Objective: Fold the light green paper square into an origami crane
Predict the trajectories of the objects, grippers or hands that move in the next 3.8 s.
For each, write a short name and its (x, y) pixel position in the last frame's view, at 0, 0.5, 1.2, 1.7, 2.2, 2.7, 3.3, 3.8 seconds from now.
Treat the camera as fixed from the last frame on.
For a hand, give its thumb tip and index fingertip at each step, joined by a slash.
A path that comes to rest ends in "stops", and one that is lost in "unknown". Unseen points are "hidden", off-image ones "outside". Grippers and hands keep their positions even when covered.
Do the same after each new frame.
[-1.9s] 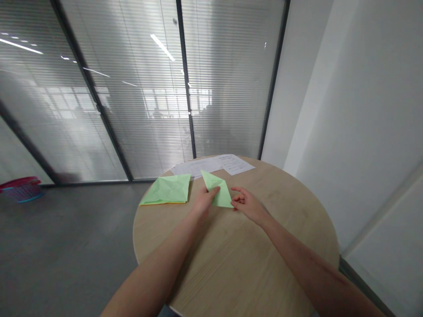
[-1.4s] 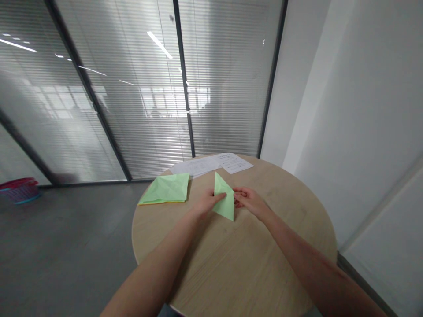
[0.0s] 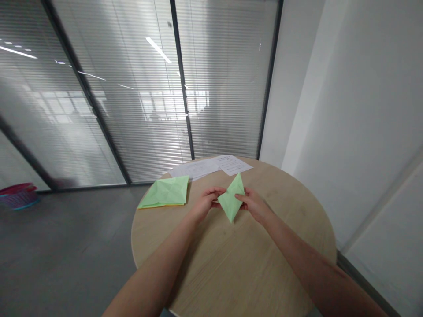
light green folded origami paper: (233, 198) (233, 198) (230, 200) (232, 196) (236, 193) (242, 188) (232, 198) (231, 199)
left hand: (222, 194)/(225, 193) (223, 201)/(227, 194) (229, 197)/(224, 189) (229, 195)/(226, 193) (237, 206)/(230, 215) (232, 209)/(229, 213) (228, 197)/(229, 189) (227, 198)/(229, 198)
right hand: (234, 196)/(234, 192) (234, 196)/(234, 192) (230, 198)/(229, 196) (231, 198)/(230, 197) (236, 192)/(234, 193) (241, 188)/(240, 189) (230, 197)/(229, 197) (230, 199)/(227, 198)

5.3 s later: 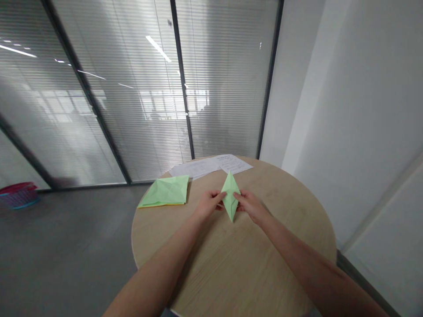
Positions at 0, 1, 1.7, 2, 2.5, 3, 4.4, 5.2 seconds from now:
left hand: (229, 192)/(226, 200) (222, 192)/(222, 198) (224, 192)/(224, 190) (223, 190)/(222, 193) (222, 192)/(223, 191) (226, 194)/(223, 188) (221, 198)/(224, 184) (226, 192)/(230, 192)
right hand: (231, 194)/(230, 196) (234, 195)/(230, 198) (235, 192)/(231, 195) (234, 191)/(231, 196) (230, 198)/(233, 185) (230, 198)/(232, 186) (238, 194)/(235, 186) (234, 193)/(235, 192)

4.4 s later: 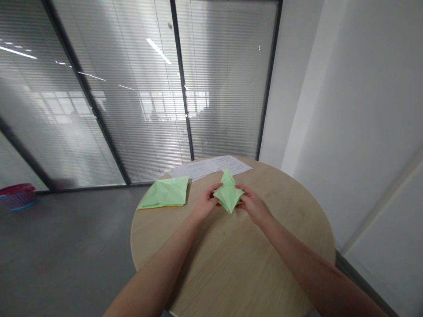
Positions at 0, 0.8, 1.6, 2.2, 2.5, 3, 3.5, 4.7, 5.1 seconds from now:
light green folded origami paper: (229, 193) (231, 198) (229, 202) (226, 208) (224, 211) (220, 210) (223, 213) (227, 202) (224, 210)
left hand: (220, 199)/(223, 185) (225, 194)/(229, 193) (222, 193)/(222, 183) (225, 196)/(226, 195) (221, 189)/(222, 195) (217, 186)/(212, 176) (221, 186)/(222, 184) (224, 193)/(221, 205) (223, 191)/(220, 201)
right hand: (237, 196)/(235, 188) (233, 195)/(234, 193) (232, 193)/(231, 193) (226, 200)/(224, 199) (224, 204)/(223, 205) (223, 201)/(221, 199) (221, 208)/(220, 207) (228, 197)/(226, 203) (223, 205)/(224, 210)

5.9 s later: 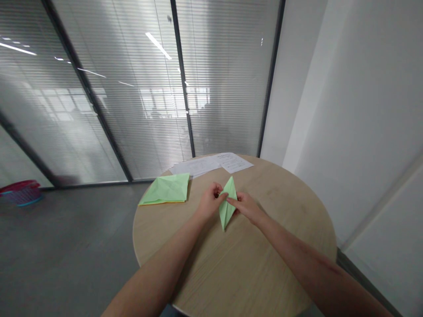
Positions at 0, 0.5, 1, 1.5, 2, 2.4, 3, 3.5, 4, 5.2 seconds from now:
light green folded origami paper: (228, 203) (234, 194) (232, 195) (231, 197) (230, 199) (227, 197) (224, 192) (225, 194) (228, 196) (224, 206)
left hand: (226, 194)/(222, 192) (228, 194)/(225, 191) (226, 193)/(224, 193) (230, 195)/(225, 187) (230, 196)/(226, 203) (228, 195)/(226, 200) (224, 190)/(223, 196) (225, 192)/(223, 199) (230, 195)/(229, 199) (222, 188)/(223, 189)
right hand: (225, 199)/(226, 202) (232, 191)/(231, 192) (229, 195)/(229, 196) (229, 195)/(228, 196) (230, 195)/(228, 198) (232, 193)/(229, 191) (232, 195)/(231, 191) (231, 196)/(231, 196) (231, 196)/(234, 191) (223, 207)/(225, 208)

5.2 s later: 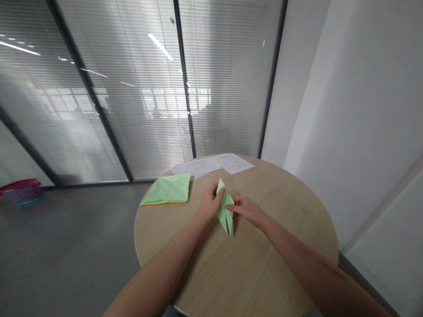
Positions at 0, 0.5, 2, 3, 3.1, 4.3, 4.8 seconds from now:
light green folded origami paper: (225, 207) (233, 192) (232, 197) (227, 196) (228, 198) (231, 196) (232, 198)
left hand: (224, 188)/(224, 190) (228, 193)/(228, 195) (234, 197)/(234, 194) (231, 195)/(230, 194) (232, 195)/(231, 196) (232, 196)/(233, 193) (234, 195)/(233, 202)
right hand: (225, 208)/(226, 209) (232, 195)/(234, 193) (234, 195)/(238, 193) (231, 197)/(233, 197) (231, 197)/(234, 196) (234, 194)/(235, 199) (233, 193)/(238, 200)

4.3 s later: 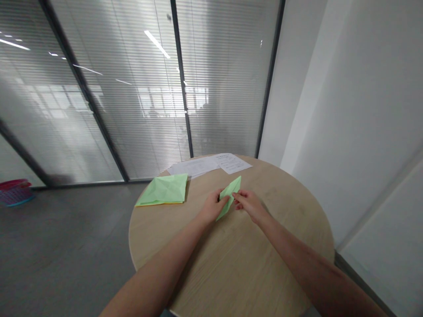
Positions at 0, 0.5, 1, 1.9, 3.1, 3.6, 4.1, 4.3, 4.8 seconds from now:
left hand: (230, 196)/(230, 193) (231, 195)/(230, 203) (229, 193)/(228, 202) (229, 197)/(227, 202) (229, 195)/(226, 191) (227, 195)/(224, 192) (230, 195)/(225, 194) (229, 194)/(228, 196) (229, 194)/(230, 196)
right hand: (231, 194)/(233, 199) (231, 193)/(235, 200) (227, 200)/(227, 197) (228, 203)/(228, 194) (229, 200)/(229, 188) (231, 198)/(232, 191) (231, 196)/(234, 193) stops

